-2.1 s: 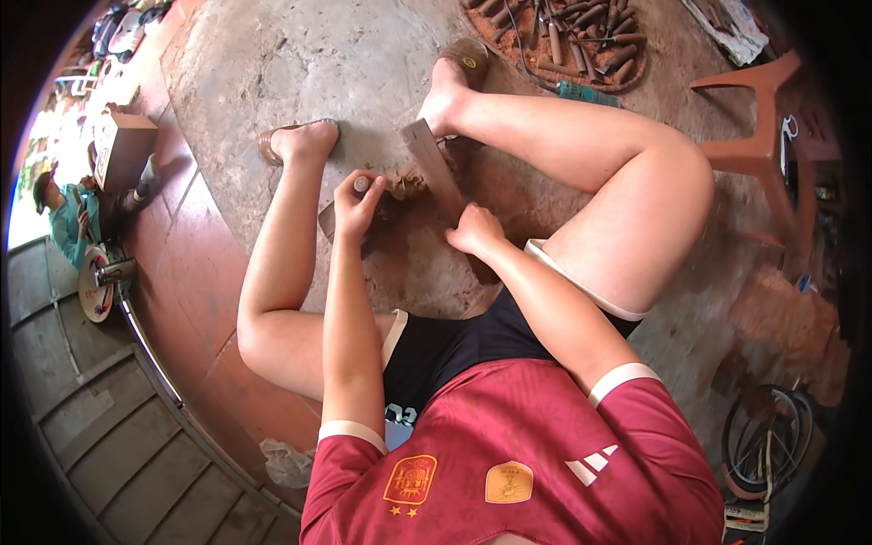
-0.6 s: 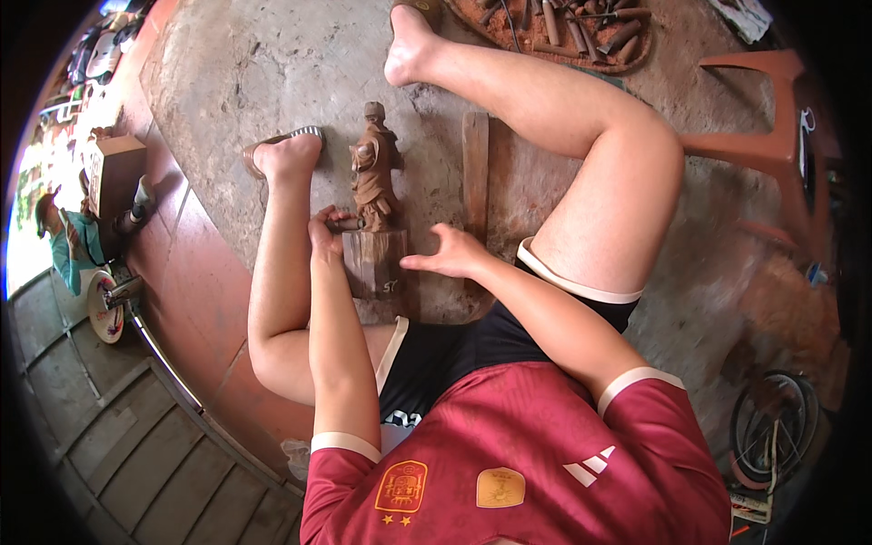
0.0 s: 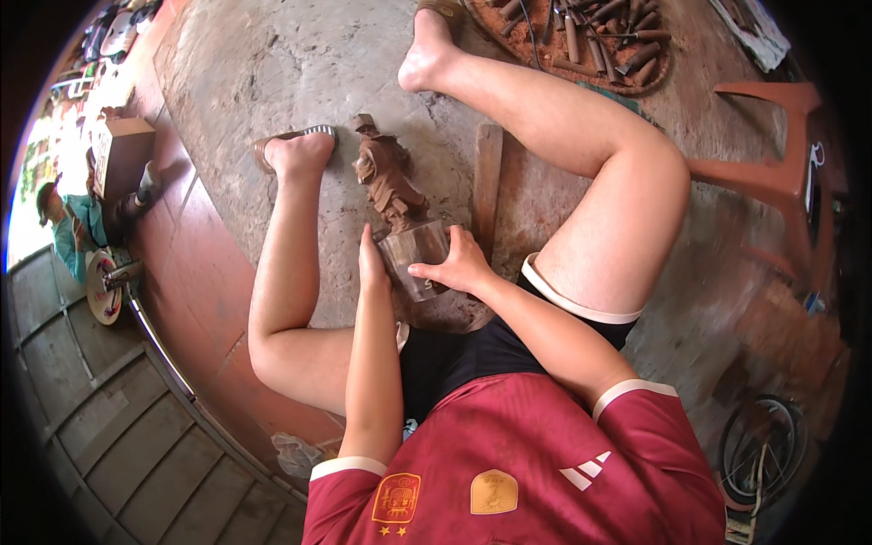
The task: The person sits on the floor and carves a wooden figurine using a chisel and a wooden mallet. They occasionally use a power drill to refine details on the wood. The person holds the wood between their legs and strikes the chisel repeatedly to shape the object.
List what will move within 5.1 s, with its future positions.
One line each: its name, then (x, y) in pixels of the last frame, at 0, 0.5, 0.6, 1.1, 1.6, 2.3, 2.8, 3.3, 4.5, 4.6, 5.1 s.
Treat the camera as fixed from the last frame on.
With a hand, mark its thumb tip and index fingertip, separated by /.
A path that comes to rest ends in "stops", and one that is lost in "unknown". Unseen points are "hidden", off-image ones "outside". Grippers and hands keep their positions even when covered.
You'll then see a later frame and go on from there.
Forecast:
teal power drill: (613, 97) (613, 97) (613, 97) (613, 97) (604, 102) (595, 108) (710, 14) hidden (461, 198) (461, 196) (477, 194)
left hand: (368, 223)/(392, 222) (406, 252)/(375, 251) (426, 273)/(387, 253) (382, 294)/(343, 244) (372, 287)/(326, 243) (412, 282)/(371, 254) (412, 274)/(369, 248) (426, 266)/(380, 239) (500, 249)/(490, 228) (499, 252)/(487, 229) (501, 265)/(477, 237)
right hand: (414, 273)/(453, 232) (406, 259)/(433, 235) (404, 257)/(420, 233) (375, 284)/(395, 249) (652, 161)/(652, 150) (603, 89)/(592, 107) (722, 16)/(713, 7) unknown

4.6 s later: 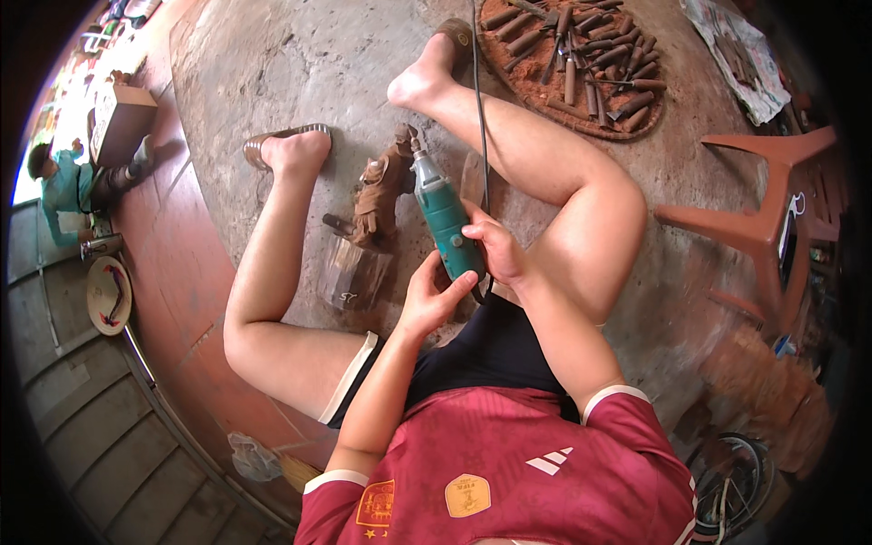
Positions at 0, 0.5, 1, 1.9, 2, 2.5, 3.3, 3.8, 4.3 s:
teal power drill: (446, 218) (462, 218) (461, 217) (445, 261) (452, 263) (442, 259) (436, 255) (436, 251) (467, 229)
left hand: (475, 275)/(466, 252) (476, 287)/(456, 258) (475, 279)/(457, 254) (383, 278)/(322, 238) (384, 278)/(316, 240) (374, 274)/(316, 240) unknown
right hand: (463, 225)/(442, 203) (462, 203)/(449, 211) (463, 196)/(445, 216) (440, 276)/(446, 254) (446, 274)/(453, 253) (438, 272)/(442, 258) (428, 263)/(436, 256) (426, 261)/(433, 252) (468, 246)/(458, 221)

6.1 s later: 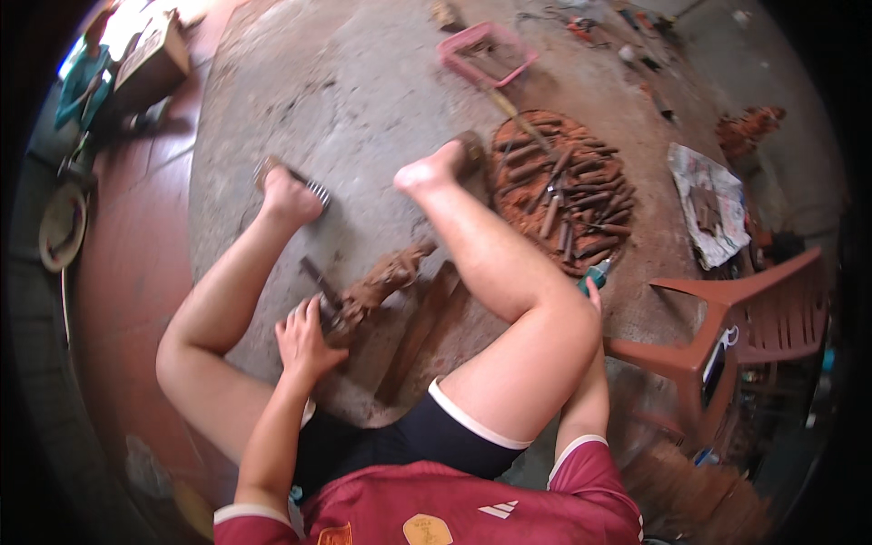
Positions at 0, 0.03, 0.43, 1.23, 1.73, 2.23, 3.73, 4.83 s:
flat wooden mallet: (418, 331) (418, 331) (418, 331) (423, 323) (416, 332) (416, 332) (417, 344) (330, 341)
wooden-handled chisel: (320, 282) (320, 282) (321, 291) (323, 310) (317, 304) (316, 311) (309, 295) (299, 293)
carved wooden figurine: (365, 296) (371, 291) (373, 314) (354, 286) stops
teal power drill: (594, 278) (595, 281) (590, 282) (573, 284) stops
left hand: (343, 349)/(318, 295) (341, 346)/(320, 292) (358, 359)/(331, 313) (337, 289)/(337, 312) (336, 282)/(335, 305) (331, 288)/(332, 309) (333, 284)/(327, 300) (321, 278)/(319, 298)
right hand: (582, 277)/(575, 281) (577, 280)/(571, 284) (540, 266)/(539, 272) (396, 357)/(415, 352) (598, 320)/(602, 324) (470, 211)/(483, 211) (402, 380)/(414, 344) (348, 396)/(329, 353)

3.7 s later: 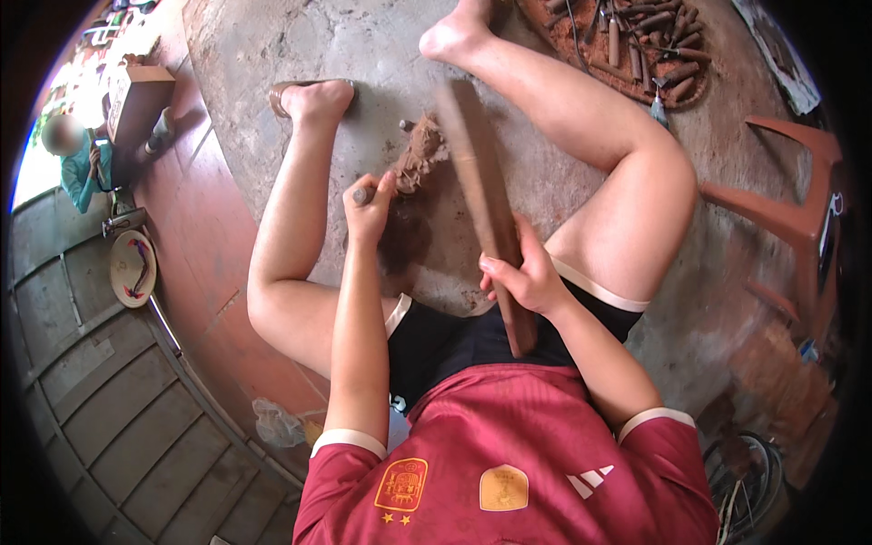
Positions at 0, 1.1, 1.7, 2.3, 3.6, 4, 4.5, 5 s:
flat wooden mallet: (489, 211) (376, 235) (375, 235) (377, 226) (477, 185) (469, 190) (464, 189) (476, 184)
wooden-handled chisel: (364, 196) (359, 194) (358, 192) (353, 191) (355, 176) stops
left hand: (388, 175)/(387, 194) (372, 174)/(377, 194) (371, 176)/(377, 195) (366, 179)/(371, 194) (375, 161)/(374, 180) (371, 162)/(374, 179) (364, 157)/(370, 174) (375, 157)/(380, 174)
right hand: (483, 258)/(491, 213) (422, 292)/(382, 249) (420, 290)/(384, 246) (422, 281)/(387, 238) (473, 226)/(484, 206) (467, 229)/(478, 210) (464, 224)/(475, 204) (474, 221)/(482, 202)

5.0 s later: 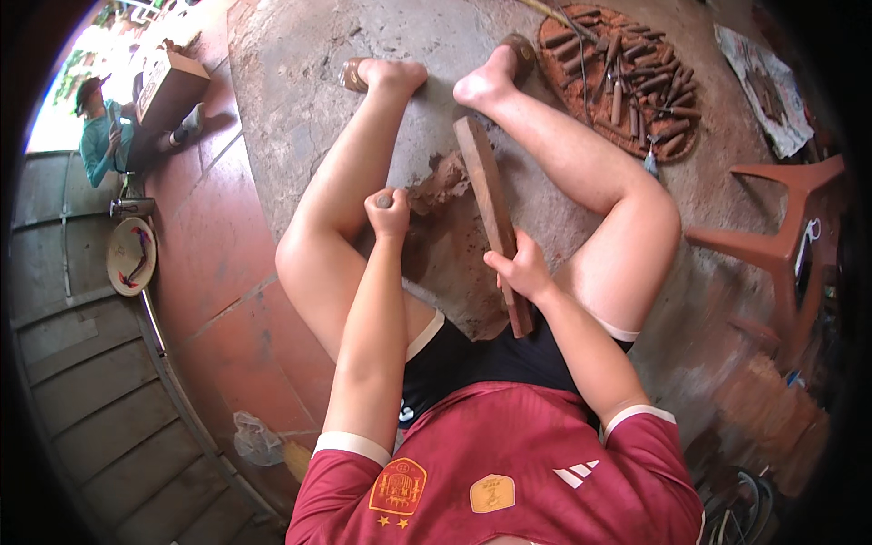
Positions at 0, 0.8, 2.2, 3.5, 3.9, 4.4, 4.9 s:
flat wooden mallet: (495, 221) (476, 215) (449, 203) (500, 209) (489, 212) (484, 214) (477, 212)
wooden-handled chisel: (383, 202) (369, 199) (390, 194) (398, 210) (402, 213) (401, 205) (405, 201)
left hand: (401, 190)/(404, 205) (387, 185)/(395, 195) (389, 187)/(388, 196) (390, 180)/(383, 190) (390, 185)/(386, 194) (413, 193)/(409, 209) (419, 187)/(415, 202)
right hand: (489, 253)/(495, 238) (475, 244)/(491, 224) (455, 244)/(470, 216) (494, 241)/(503, 223) (487, 243)/(502, 226) (478, 248)/(497, 229) (475, 246)/(492, 223)

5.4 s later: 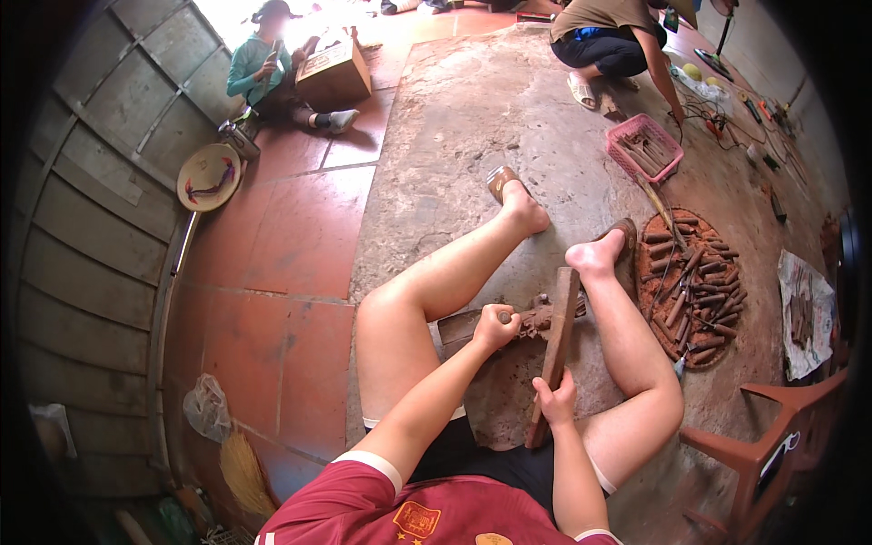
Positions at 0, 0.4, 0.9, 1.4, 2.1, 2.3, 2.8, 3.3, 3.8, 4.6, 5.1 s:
flat wooden mallet: (556, 352) (567, 353) (566, 350) (511, 353) (501, 348) (504, 356) (510, 355) (501, 344) (516, 339) (525, 345) (516, 342)
wooden-handled chisel: (503, 316) (505, 313) (478, 306) (480, 304) (479, 308) (475, 311) (481, 307) (478, 307) hidden hidden hidden
left hand: (517, 315)/(511, 321) (519, 311)/(509, 321) (499, 307)/(493, 319) (496, 308)/(484, 317) (499, 314)/(489, 321) (494, 315)/(484, 322) (492, 315)/(485, 322) (494, 314)/(488, 323) (483, 316)/(478, 322) (505, 318)/(501, 320) (501, 314)/(499, 312)
right hand: (538, 379)/(548, 371) (547, 384)/(559, 371) (543, 398)/(562, 376) (505, 400)/(526, 356) (507, 405)/(514, 364) (508, 406)/(512, 364) (508, 403)/(509, 363) (508, 403)/(510, 362) (512, 405)/(529, 365) stops

